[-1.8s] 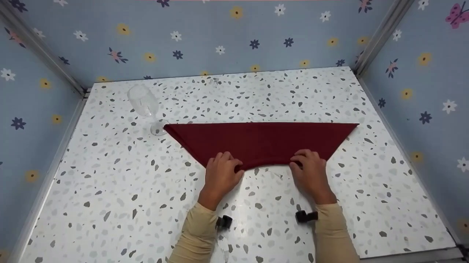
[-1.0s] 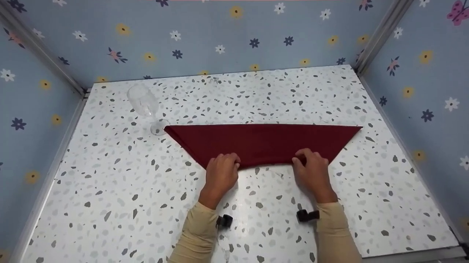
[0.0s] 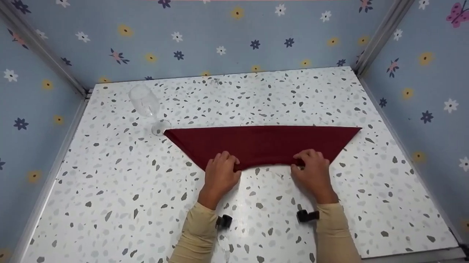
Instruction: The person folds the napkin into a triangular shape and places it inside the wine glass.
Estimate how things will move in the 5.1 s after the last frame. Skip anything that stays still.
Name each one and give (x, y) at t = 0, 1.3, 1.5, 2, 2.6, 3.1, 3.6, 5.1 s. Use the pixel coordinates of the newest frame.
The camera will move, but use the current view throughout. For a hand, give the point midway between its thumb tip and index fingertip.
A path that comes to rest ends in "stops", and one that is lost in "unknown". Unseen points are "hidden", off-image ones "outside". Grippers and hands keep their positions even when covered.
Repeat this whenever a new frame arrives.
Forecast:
left hand: (233, 163) (230, 160) (230, 160) (230, 163) (228, 159) (227, 157) stops

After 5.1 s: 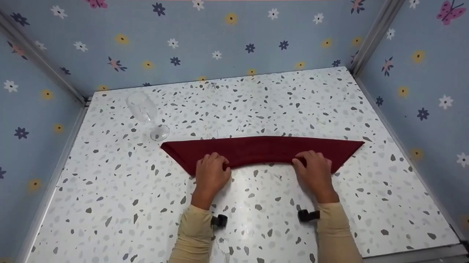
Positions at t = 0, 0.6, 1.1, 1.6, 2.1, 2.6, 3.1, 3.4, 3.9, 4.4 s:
left hand: (222, 162) (222, 159) (221, 158) (221, 159) (217, 159) (219, 163) (215, 160) (214, 161) (214, 161) (210, 158)
right hand: (289, 155) (291, 155) (292, 156) (290, 157) (291, 155) (294, 155) (295, 158) (298, 155) (299, 154) (301, 151)

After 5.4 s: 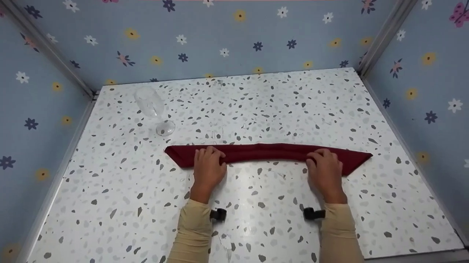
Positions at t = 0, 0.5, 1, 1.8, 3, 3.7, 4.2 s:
right hand: (302, 153) (305, 151) (308, 152) (306, 154) (305, 149) (281, 145) (267, 147)

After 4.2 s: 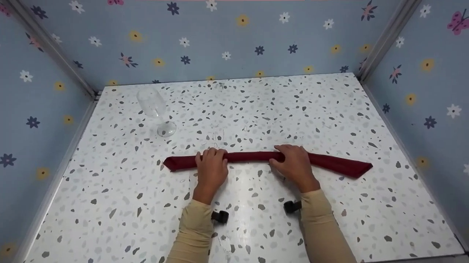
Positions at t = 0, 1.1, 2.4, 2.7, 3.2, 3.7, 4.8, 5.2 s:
dark red cloth napkin: (262, 156) (263, 159) (260, 158) (258, 158) (257, 157) (256, 156) (253, 160) (250, 160)
left hand: (221, 152) (223, 153) (236, 154) (239, 153) (237, 154) (238, 149) stops
right hand: (268, 150) (268, 156) (266, 157) (263, 157) (258, 157) (257, 157) (254, 160) (251, 162)

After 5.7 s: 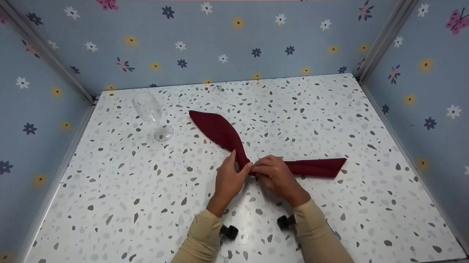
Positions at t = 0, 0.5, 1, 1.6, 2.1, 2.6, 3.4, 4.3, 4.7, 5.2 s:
dark red cloth napkin: (245, 162) (244, 161) (240, 163) (240, 160) (244, 161) (250, 160) (253, 154) (259, 151) (259, 151) (262, 148)
left hand: (237, 152) (238, 154) (237, 162) (237, 160) (237, 154) (247, 159) (244, 158) (240, 155) (231, 150) (231, 154)
right hand: (248, 168) (247, 170) (244, 176) (247, 173) (248, 170) (249, 168) (249, 164) (255, 158) (262, 153) (260, 152)

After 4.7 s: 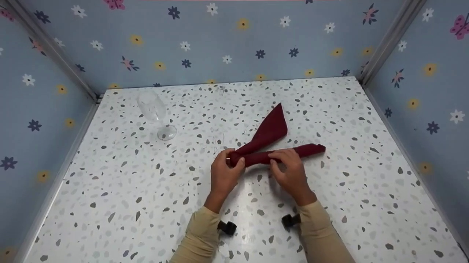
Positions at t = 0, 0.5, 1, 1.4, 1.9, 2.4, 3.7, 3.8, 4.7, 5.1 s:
dark red cloth napkin: (262, 152) (265, 149) (267, 147) (270, 145) (271, 144) (273, 142) (281, 141) stops
left hand: (234, 151) (233, 154) (235, 153) (235, 152) (235, 152) (239, 153) (255, 160) (256, 161) (258, 162) (260, 164)
right hand: (265, 154) (263, 153) (260, 153) (258, 154) (255, 153) (258, 148) (269, 145) stops

